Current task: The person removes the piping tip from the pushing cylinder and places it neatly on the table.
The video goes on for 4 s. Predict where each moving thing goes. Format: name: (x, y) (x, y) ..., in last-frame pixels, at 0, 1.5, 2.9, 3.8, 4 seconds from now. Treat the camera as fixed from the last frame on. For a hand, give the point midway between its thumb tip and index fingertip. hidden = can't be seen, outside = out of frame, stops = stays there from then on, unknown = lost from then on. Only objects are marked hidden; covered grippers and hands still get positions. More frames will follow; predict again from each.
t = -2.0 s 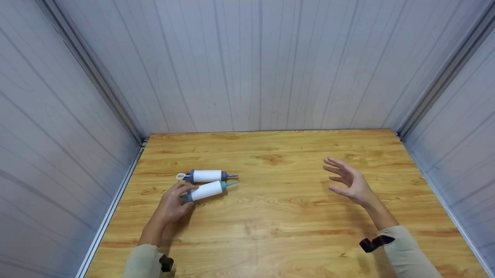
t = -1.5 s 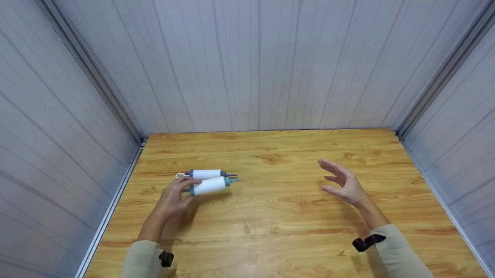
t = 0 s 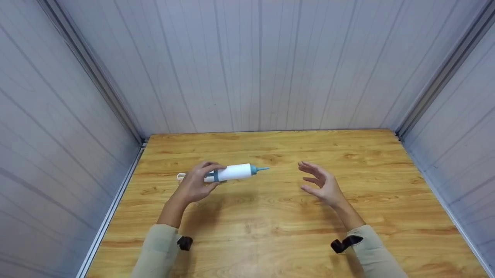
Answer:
white pushing cylinder with teal end: (233, 172) (258, 172) (264, 177) (266, 181) (266, 181)
teal piping tip with screw collar: (258, 169) (284, 171) (291, 176) stops
left hand: (220, 175) (246, 174) (252, 178) (257, 182) (256, 182)
right hand: (300, 173) (282, 171) (283, 175) stops

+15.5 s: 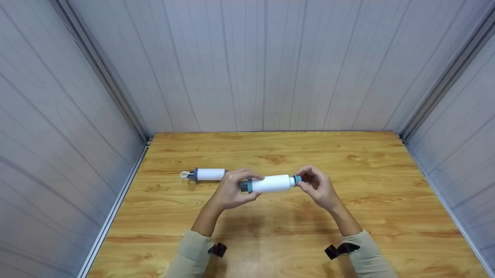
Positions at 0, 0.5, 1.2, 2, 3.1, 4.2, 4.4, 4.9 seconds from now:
white pushing cylinder with teal end: (269, 184) (264, 179) (256, 180) (252, 190) (250, 192) (254, 192) stops
left hand: (260, 184) (255, 180) (248, 181) (244, 190) (242, 192) (247, 184) (249, 180) (257, 172)
right hand: (296, 178) (302, 176) (302, 177) (302, 177) (300, 178) (292, 183) (290, 182) (285, 179)

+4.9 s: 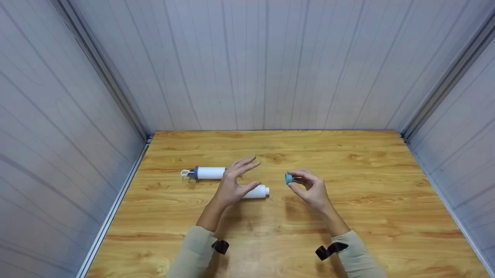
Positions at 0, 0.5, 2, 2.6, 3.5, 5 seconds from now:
teal piping tip with screw collar: (290, 178) (285, 179) (280, 181) stops
left hand: (257, 171) (267, 174) (274, 179) (270, 178) (272, 180) (276, 182)

